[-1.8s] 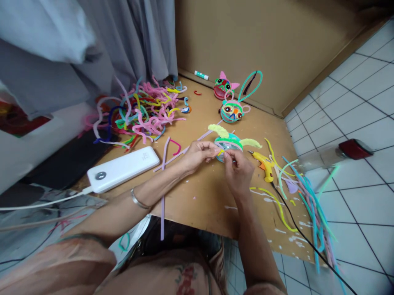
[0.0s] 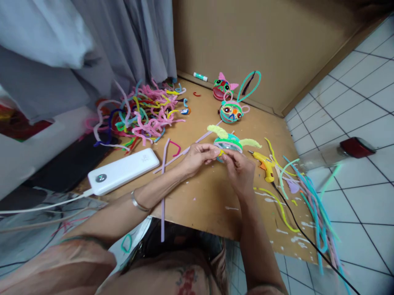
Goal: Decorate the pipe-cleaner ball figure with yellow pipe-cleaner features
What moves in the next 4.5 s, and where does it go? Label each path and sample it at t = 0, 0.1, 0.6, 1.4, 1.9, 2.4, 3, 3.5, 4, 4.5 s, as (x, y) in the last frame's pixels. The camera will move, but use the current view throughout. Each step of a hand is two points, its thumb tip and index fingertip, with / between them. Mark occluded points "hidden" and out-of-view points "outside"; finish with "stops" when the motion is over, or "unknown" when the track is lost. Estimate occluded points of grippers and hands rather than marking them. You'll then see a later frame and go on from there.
right hand: (224, 155)/(219, 153) (226, 154)/(221, 155) (216, 156)/(214, 159) (217, 156)/(220, 163) (223, 156)/(220, 156) (225, 155)/(220, 155) (219, 158)/(217, 153) (218, 158)/(218, 156) (222, 156)/(219, 154) (225, 153)/(221, 152)

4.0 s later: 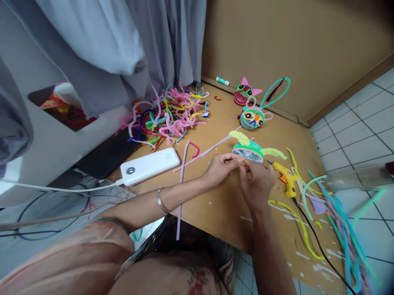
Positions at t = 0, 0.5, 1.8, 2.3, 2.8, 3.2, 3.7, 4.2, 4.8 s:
right hand: (242, 163)/(240, 161) (247, 161)/(242, 159) (243, 162)/(242, 166) (247, 166)/(246, 171) (242, 166)/(240, 170) (243, 164)/(242, 158) (241, 163)/(238, 158) (242, 163)/(239, 158) (249, 162)/(243, 163)

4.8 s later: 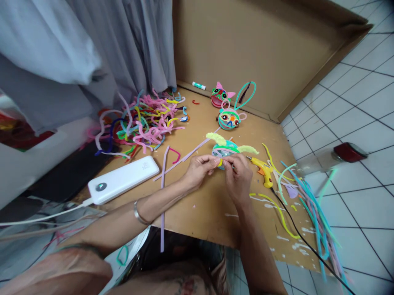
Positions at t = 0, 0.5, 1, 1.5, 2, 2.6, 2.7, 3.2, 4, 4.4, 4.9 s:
small yellow pipe-cleaner piece: (220, 163) (219, 164) (216, 156) (216, 154) (216, 133) (208, 137) stops
yellow hot glue gun: (264, 170) (264, 170) (264, 168) (264, 166) (299, 132) (250, 145) stops
left hand: (223, 160)/(219, 167) (222, 161)/(217, 166) (219, 155)/(215, 157) (218, 153)/(213, 157) (219, 130)/(213, 139) (211, 134)/(205, 143) (211, 135)/(205, 143) (209, 135)/(206, 145) (209, 135)/(207, 147) stops
right hand: (226, 161)/(220, 163) (225, 163)/(219, 163) (260, 166)/(265, 168) (259, 169)/(268, 174) (278, 136)/(281, 140) (242, 150)/(249, 153) (241, 150)/(247, 152) (242, 152)/(247, 156) (242, 154)/(247, 153) (243, 154)/(248, 155) (244, 155)/(248, 157)

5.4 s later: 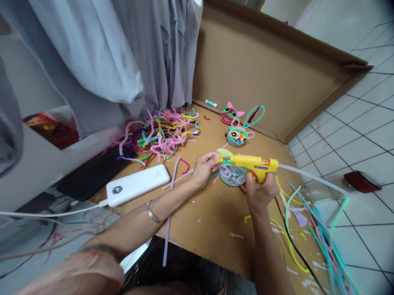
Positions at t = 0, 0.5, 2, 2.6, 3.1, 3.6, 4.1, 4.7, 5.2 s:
small yellow pipe-cleaner piece: (221, 158) (221, 157) (220, 157) (207, 143) (208, 145) (211, 154) (214, 158) (214, 158) (229, 172)
yellow hot glue gun: (257, 165) (258, 165) (261, 177) (266, 184) stops
green and lilac ball figure with yellow ears: (233, 172) (233, 172) (233, 172) (233, 172) (226, 163) (233, 171) stops
left hand: (223, 154)/(216, 164) (223, 153)/(216, 163) (221, 153)/(213, 165) (205, 140)/(203, 154) (207, 140)/(204, 153) (211, 150)/(210, 157) (216, 154)/(212, 160) (215, 154)/(212, 161) (232, 169)/(226, 180)
right hand: (252, 172)/(256, 175) (253, 172)/(258, 177) (270, 178)/(275, 177) (240, 154)/(243, 145) (224, 161)/(232, 154) (238, 177)/(244, 171) (236, 176)/(244, 169) (255, 173)/(254, 175) (237, 177)/(233, 174)

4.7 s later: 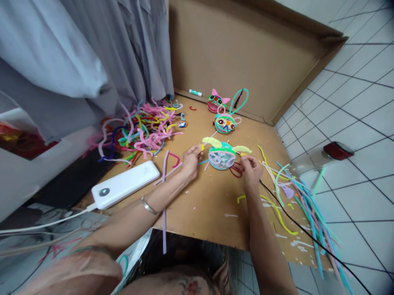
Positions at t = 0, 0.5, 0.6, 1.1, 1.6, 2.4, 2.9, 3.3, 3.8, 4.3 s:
small yellow pipe-cleaner piece: (203, 147) (218, 158) (219, 159) stops
left hand: (203, 143)/(201, 150) (220, 155)/(215, 166) (221, 156)/(217, 166) (223, 158)/(220, 166) (222, 156)/(218, 166) (219, 157)/(218, 164) (217, 156)/(215, 168) (219, 156)/(219, 162) (221, 160)/(221, 163) (220, 158)/(222, 162)
right hand: (243, 156)/(244, 158) (226, 161)/(222, 160) (225, 161)/(221, 161) (225, 163)/(221, 165) (224, 165)/(218, 165) (217, 164)/(219, 162) (219, 164)/(221, 162) stops

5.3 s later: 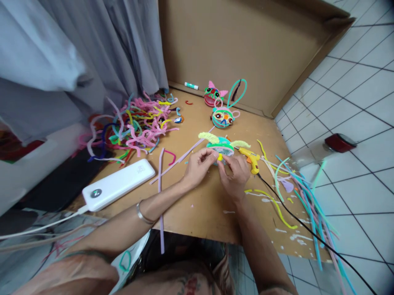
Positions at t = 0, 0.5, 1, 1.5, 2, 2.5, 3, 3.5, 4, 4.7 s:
right hand: (220, 160)/(220, 157) (219, 161)/(219, 158) (218, 161)/(218, 158) (218, 162)/(218, 159) (217, 163)/(217, 160) (217, 163)/(216, 161) (218, 163)/(218, 162) (220, 161)/(221, 166) (226, 159)/(225, 168) (220, 162)/(216, 158)

